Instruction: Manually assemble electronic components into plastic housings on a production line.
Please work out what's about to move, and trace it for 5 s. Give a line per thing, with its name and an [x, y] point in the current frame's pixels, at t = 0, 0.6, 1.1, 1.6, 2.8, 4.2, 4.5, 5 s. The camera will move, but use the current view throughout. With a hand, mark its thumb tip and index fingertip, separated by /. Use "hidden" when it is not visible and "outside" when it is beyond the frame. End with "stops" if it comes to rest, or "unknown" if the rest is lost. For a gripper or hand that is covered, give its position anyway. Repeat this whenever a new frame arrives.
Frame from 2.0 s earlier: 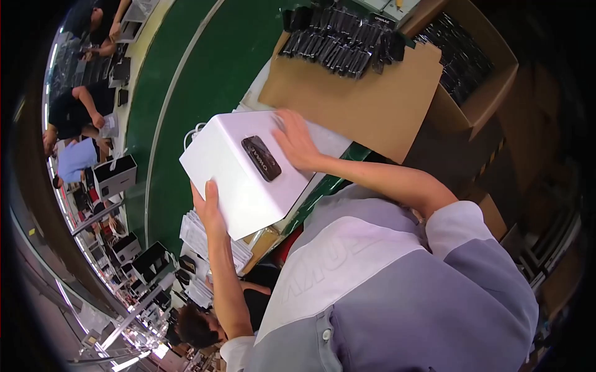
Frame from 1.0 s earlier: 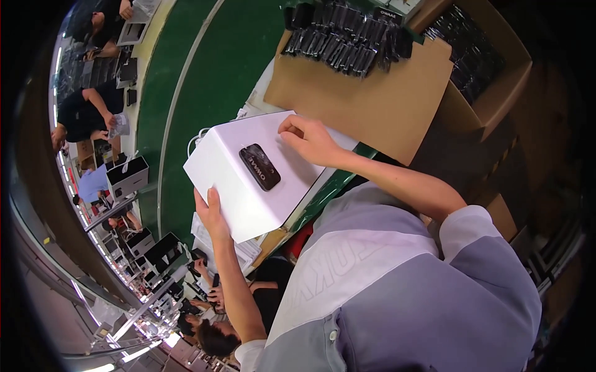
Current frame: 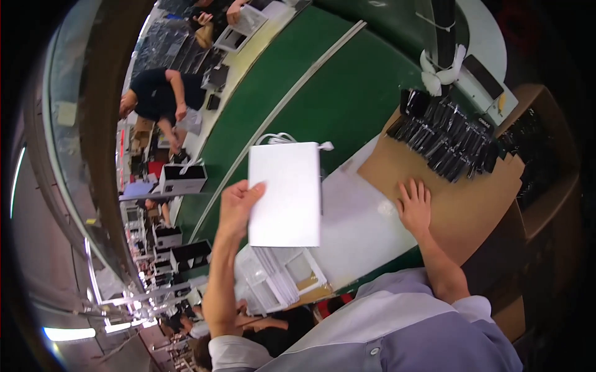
white and black appliance with display: [284, 193] [265, 49] [266, 49] [237, 82] stops
left hand: [263, 184]/[266, 187] [235, 35]/[238, 41] [231, 38]/[229, 45] [326, 176]/[310, 161] [361, 234]/[344, 228] stops
right hand: [399, 201]/[403, 182] [404, 205]/[408, 185] [404, 211]/[408, 191] [398, 204]/[401, 185] [408, 190]/[409, 170] unknown

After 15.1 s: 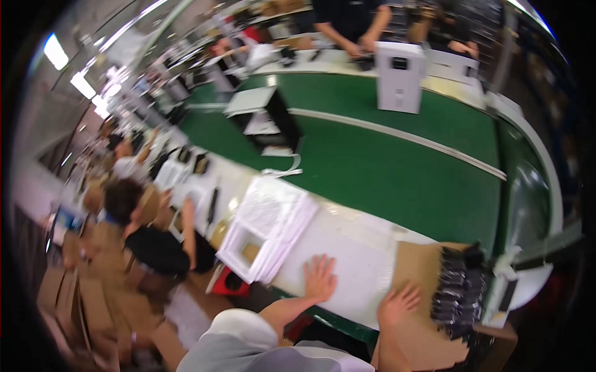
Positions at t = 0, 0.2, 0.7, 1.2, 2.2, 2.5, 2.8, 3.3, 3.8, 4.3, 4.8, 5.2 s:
black and white appliance housing with power cord: [264, 121] [264, 121] [264, 121] [264, 121] [273, 122] [276, 122] [299, 102] [341, 173] [341, 272] stops
white vented plastic panel: [262, 225] [262, 225] [262, 225] [262, 225] [262, 225] [262, 225] [262, 225] [262, 225] [262, 225] [241, 218] [228, 207] [300, 265]
right hand: [391, 291]/[408, 282] [392, 288]/[408, 280] [392, 290]/[409, 281] [391, 290]/[408, 281] [382, 296]/[404, 286] [380, 298]/[403, 289] [385, 281]/[407, 277] [456, 262]/[432, 246] [382, 292]/[393, 293] [391, 319]/[389, 317] [400, 298]/[405, 290] [365, 323]/[386, 290]

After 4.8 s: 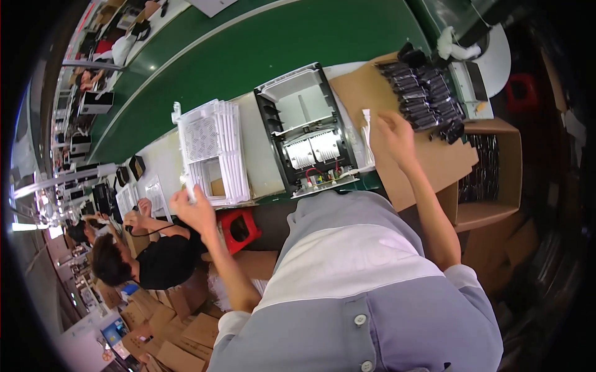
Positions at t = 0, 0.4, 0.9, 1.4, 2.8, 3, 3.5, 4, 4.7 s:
black and white appliance housing with power cord: [305, 130] [305, 130] [305, 130] [305, 130] [314, 132] [314, 133] [316, 129] [324, 130] [332, 129]
white vented plastic panel: [184, 153] [264, 132] [339, 124] [314, 134] [312, 130] [313, 130] [309, 129] [314, 126] [326, 127]
left hand: [195, 186]/[189, 190] [192, 153]/[192, 143] [273, 82]/[272, 76] [276, 86]/[276, 78] [308, 77]/[308, 63] [317, 104]/[323, 88] [322, 188]/[324, 174] [324, 184]/[325, 166] [341, 175]/[344, 164]
right hand: [378, 121]/[378, 114] [346, 131]/[342, 91] [400, 176]/[385, 166] [338, 183]/[329, 200] [290, 169]/[303, 144] [351, 184]/[359, 176] [447, 148]/[441, 149] [445, 148]/[440, 152] [446, 159]/[444, 164]

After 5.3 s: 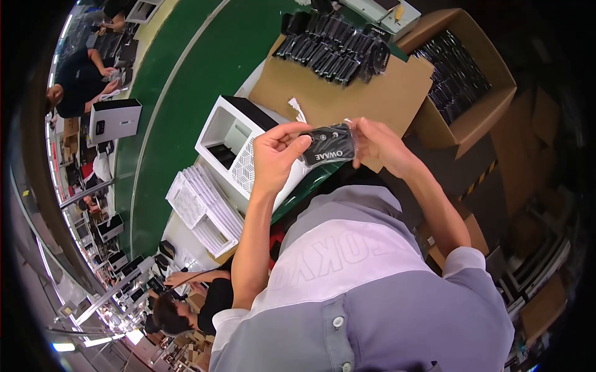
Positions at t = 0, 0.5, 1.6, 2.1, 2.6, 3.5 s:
black display faceplate in clear film: [328, 145] [291, 147] [301, 166] [296, 175] [292, 160] [283, 181]
left hand: [309, 139]/[309, 126] [268, 146]/[266, 136] [266, 179]/[268, 170] [277, 163]/[280, 155] [287, 178]/[287, 175] [283, 191]/[278, 194]
right hand: [353, 124]/[338, 136] [338, 119]/[334, 122] [306, 159]/[307, 152] [301, 170]/[301, 165] [301, 149]/[291, 152] [283, 161]/[288, 169]

